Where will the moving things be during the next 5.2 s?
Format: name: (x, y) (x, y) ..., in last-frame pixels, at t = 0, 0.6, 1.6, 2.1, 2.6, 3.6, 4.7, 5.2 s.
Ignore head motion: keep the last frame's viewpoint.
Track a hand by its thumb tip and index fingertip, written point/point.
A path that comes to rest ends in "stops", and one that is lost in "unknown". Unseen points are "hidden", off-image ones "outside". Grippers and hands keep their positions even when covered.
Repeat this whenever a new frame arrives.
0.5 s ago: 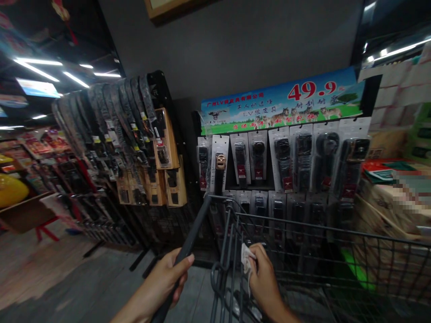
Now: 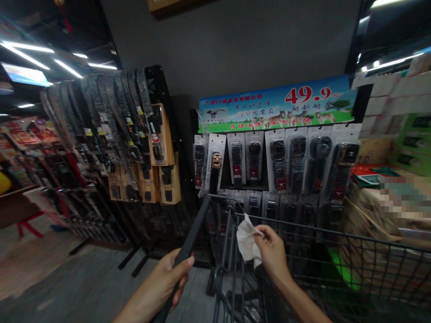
white cleaning wipe: (248, 241) (246, 270) (244, 281) outside outside (253, 289) (243, 230) (242, 274)
left hand: (198, 255)/(193, 260) (203, 258)/(199, 264) (203, 261)/(197, 265) (203, 261)/(196, 268) (204, 259)/(196, 264) (207, 257)/(199, 265) (209, 254)/(205, 256) (212, 256)/(206, 258)
right hand: (254, 236)/(252, 233) (253, 280)/(239, 267) (249, 290)/(240, 290) outside unknown

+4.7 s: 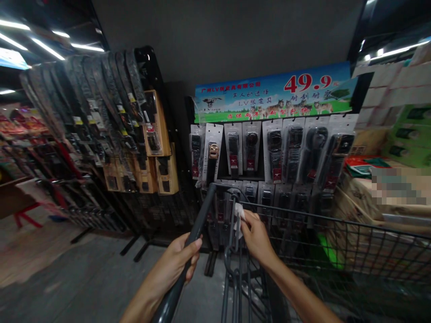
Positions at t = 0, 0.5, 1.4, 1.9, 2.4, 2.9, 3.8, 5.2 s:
white cleaning wipe: (238, 217) (235, 255) (232, 303) (230, 296) (228, 290) (227, 284) (234, 237) (225, 238)
left hand: (205, 238)/(202, 241) (207, 240)/(202, 242) (207, 242)/(202, 246) (207, 242)/(201, 249) (206, 242)/(201, 249) (206, 242)/(201, 250) (201, 243)/(198, 227) (203, 234)/(204, 217)
right hand: (242, 222)/(231, 214) (242, 261)/(225, 250) (255, 312)/(224, 306) unknown

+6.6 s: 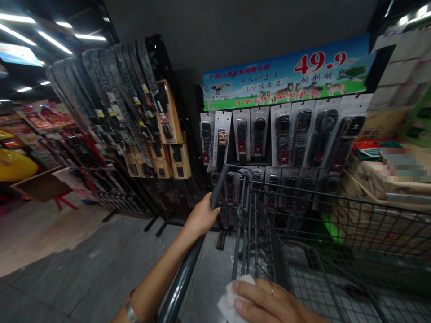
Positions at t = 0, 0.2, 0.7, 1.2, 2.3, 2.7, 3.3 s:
white cleaning wipe: (234, 301) (240, 249) (252, 285) (253, 244) (247, 219) (250, 224) (253, 200)
right hand: (255, 320)/(234, 296) (261, 263)/(241, 248) (265, 305)/(246, 293) (256, 246)/(244, 241) (256, 225)/(245, 230) (262, 235)/(244, 229) (257, 201)/(248, 199)

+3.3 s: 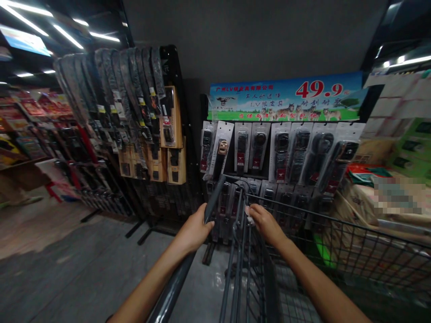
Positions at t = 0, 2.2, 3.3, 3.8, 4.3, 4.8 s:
white cleaning wipe: (249, 214) (247, 297) (265, 308) outside outside (255, 304)
right hand: (252, 216)/(243, 213) (260, 318)/(244, 307) (269, 313)/(257, 307) outside outside (258, 304)/(254, 316)

